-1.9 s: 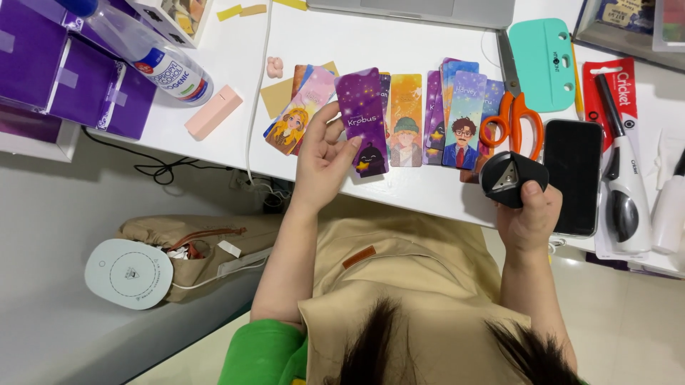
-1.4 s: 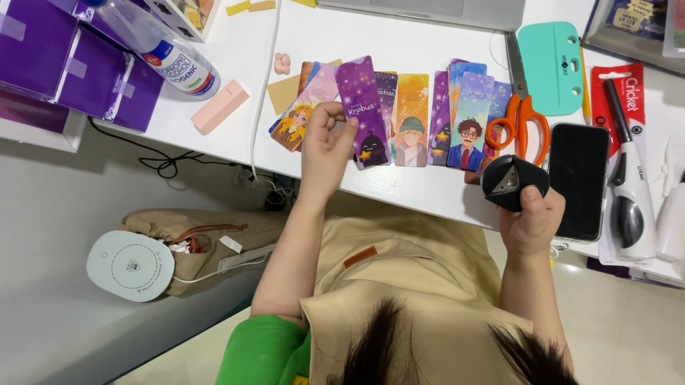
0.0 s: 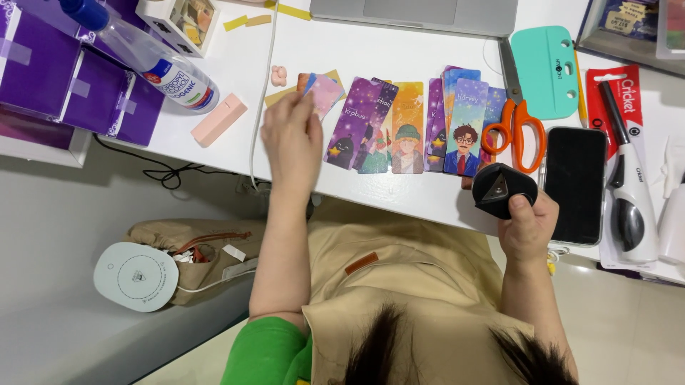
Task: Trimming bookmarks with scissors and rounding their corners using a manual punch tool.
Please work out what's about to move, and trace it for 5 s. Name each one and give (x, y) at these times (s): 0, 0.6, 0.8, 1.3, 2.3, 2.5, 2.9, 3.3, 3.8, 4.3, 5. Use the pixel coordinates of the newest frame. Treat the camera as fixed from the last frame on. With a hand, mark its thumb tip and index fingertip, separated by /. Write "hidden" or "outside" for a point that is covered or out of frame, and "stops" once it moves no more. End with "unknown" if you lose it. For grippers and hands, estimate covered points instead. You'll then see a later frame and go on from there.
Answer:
black corner rounder punch: (504, 190) (500, 189) (502, 189) (496, 182) (511, 195) (554, 194) (525, 203) (494, 212) (470, 210) (467, 208) (483, 206)
pink bookmark with blonde girl: (319, 101) (289, 110) (288, 105) (420, 199) (450, 222) (448, 221) (451, 184) (397, 168) (412, 177) (410, 170) (406, 162)
left hand: (314, 120)/(313, 98) (285, 118)/(270, 111) (278, 113)/(268, 91) (403, 197)/(408, 171) (425, 218)/(437, 190) (422, 218)/(436, 190) (353, 192)/(419, 153) (423, 187)/(423, 212) (431, 195)/(421, 215) (436, 192)/(424, 212) (416, 186)/(414, 158)
right hand: (503, 190)/(502, 219) (500, 188)/(500, 220) (501, 187)/(501, 218) (506, 181)/(512, 206) (525, 190)/(517, 213) (583, 196)/(549, 188) (545, 213)/(506, 204) (522, 210)/(487, 203) (483, 201)/(463, 216) (472, 200)/(463, 221) (493, 203)/(491, 221)

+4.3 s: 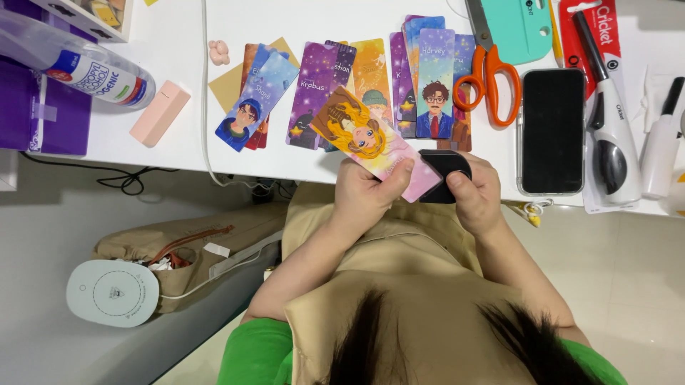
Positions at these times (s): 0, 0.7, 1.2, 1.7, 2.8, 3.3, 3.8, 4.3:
black corner rounder punch: (444, 175) (461, 170) (485, 154) (483, 165) (529, 155) (514, 177) (453, 196) (460, 180)
pink bookmark with blonde girl: (376, 144) (369, 137) (421, 194) (431, 203) (425, 203) (436, 181) (364, 152) (380, 159)
left hand: (408, 164)/(399, 186) (385, 161)/(379, 130) (417, 201)/(425, 191) (426, 207)/(437, 201) (424, 202)/(420, 206) (404, 195)/(421, 164) (394, 156)/(394, 155) (408, 175)/(403, 169)
right hand: (448, 167)/(441, 190) (471, 166)/(471, 185) (495, 148)/(505, 178) (489, 158)/(498, 185) (553, 152)/(531, 157) (534, 185)/(498, 153) (484, 194)/(430, 177) (470, 174)/(450, 181)

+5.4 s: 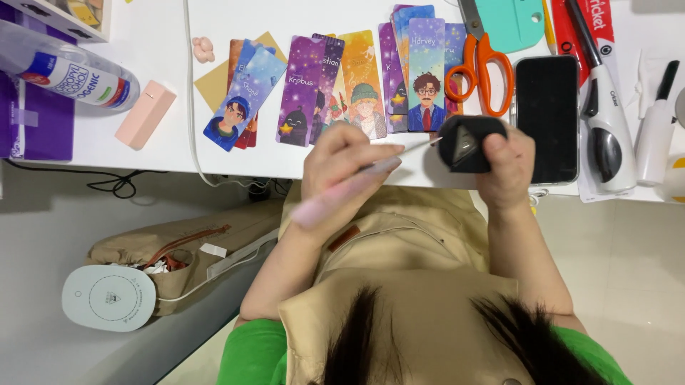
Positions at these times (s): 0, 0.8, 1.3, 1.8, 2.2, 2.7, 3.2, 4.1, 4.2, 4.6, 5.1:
black corner rounder punch: (471, 143) (480, 137) (470, 140) (449, 162) (453, 170) (456, 173) (474, 156) (482, 148) (483, 148) (465, 142) (451, 145)
pink bookmark with blonde girl: (364, 180) (373, 180) (375, 182) (382, 191) (384, 199) (388, 202) (374, 206) (292, 72) stops
blue Shane bookmark: (245, 98) (245, 98) (245, 98) (245, 98) (245, 98) (245, 98) (245, 98) (239, 90) (224, 93) (323, 152) (403, 189)
left hand: (388, 164)/(396, 149) (389, 167)/(347, 161) (388, 167)/(365, 159) (393, 173)/(398, 170) (394, 178)/(409, 189) (399, 183)/(414, 191) (386, 181)/(387, 167) (245, 113)/(215, 95) (233, 111)/(202, 96) (325, 161)/(315, 153) (393, 189)/(391, 146)
right hand: (486, 140)/(469, 148) (499, 133)/(473, 137) (491, 138)/(477, 153) (456, 152)/(445, 175) (467, 173)/(442, 176) (467, 176)/(438, 171) (500, 157)/(478, 142) (500, 150)/(480, 147) (500, 151)/(481, 143) (482, 139)/(465, 127) (457, 137)/(454, 160)

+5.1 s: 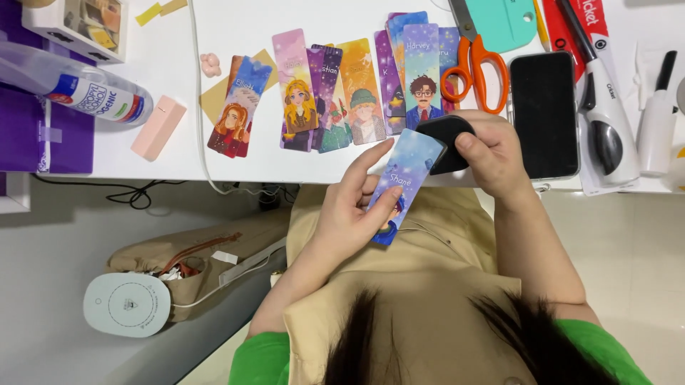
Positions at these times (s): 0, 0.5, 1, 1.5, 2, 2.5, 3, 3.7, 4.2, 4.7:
black corner rounder punch: (447, 143) (453, 148) (457, 150) (440, 170) (428, 190) (425, 195) (430, 196) (441, 182) (460, 178) (456, 182)
blue Shane bookmark: (401, 187) (406, 191) (408, 190) (358, 151) (357, 157) (355, 158) (360, 156) (367, 150) (394, 222) (404, 221)
left hand: (392, 188)/(388, 146) (397, 190)/(402, 148) (401, 191)/(406, 147) (369, 159)/(342, 142) (373, 165)/(348, 153) (370, 166)/(347, 162) (373, 161)/(354, 159) (388, 177)/(376, 168) (400, 219)/(406, 214) (407, 214)/(419, 219)
right hand: (453, 135)/(452, 158) (457, 138)/(443, 156) (466, 138)/(451, 155) (453, 166)/(447, 180) (443, 182)/(425, 204) (433, 189)/(414, 203) (428, 195)/(439, 214) (444, 190)/(443, 196) (476, 169)/(475, 197) (465, 170)/(470, 200)

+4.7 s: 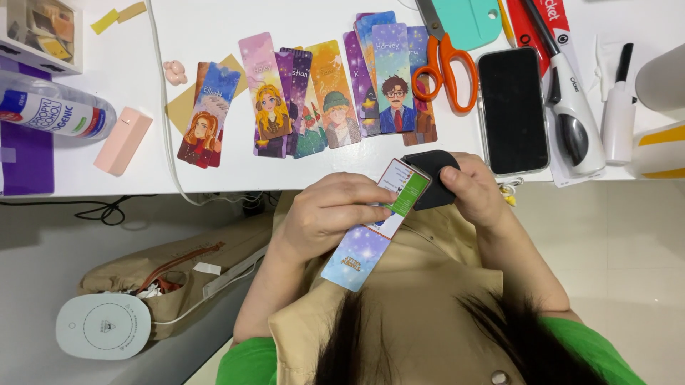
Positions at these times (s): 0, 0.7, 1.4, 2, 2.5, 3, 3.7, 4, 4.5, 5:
blue Shane bookmark: (376, 225) (377, 226) (378, 225) (379, 223) (377, 221) (348, 190) (345, 162) stops
left hand: (380, 216)/(393, 220) (383, 214)/(397, 218) (384, 211)/(398, 216) (382, 213)/(399, 217) (391, 213)/(398, 209) (381, 203)/(314, 130) (356, 171)/(357, 191) (362, 170)/(356, 199) (365, 167)/(358, 197) (363, 170)/(357, 193)
right hand: (439, 166)/(446, 196) (435, 168)/(442, 195) (437, 167)/(446, 195) (440, 171)/(446, 200) (436, 166)/(443, 198) (442, 163)/(446, 192) (425, 175)/(423, 199) (425, 176)/(419, 198) (424, 178)/(417, 198) (433, 175)/(431, 194)

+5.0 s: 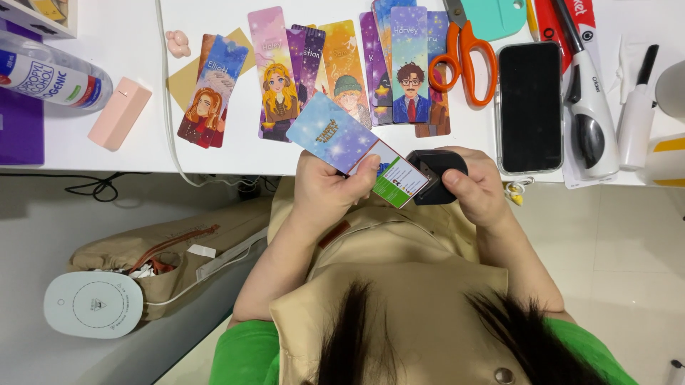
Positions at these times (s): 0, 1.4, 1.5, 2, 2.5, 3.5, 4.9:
black corner rounder punch: (438, 176) (438, 164) (437, 161) (436, 153) (435, 161) (429, 164) (417, 157)
blue Shane bookmark: (358, 150) (352, 141) (352, 139) (354, 154) (361, 163) (307, 142) (314, 148)
left hand: (376, 161)/(367, 185) (379, 171)/(357, 120) (368, 146)/(363, 140) (384, 152)/(369, 149) (406, 154)/(383, 166) (342, 143)/(327, 131) (353, 152)/(349, 168)
right hand: (447, 170)/(442, 191) (452, 161)/(445, 187) (452, 155)/(439, 181) (441, 162)/(420, 170) (442, 168)/(409, 168) (433, 172)/(420, 170) (430, 145)/(419, 170)

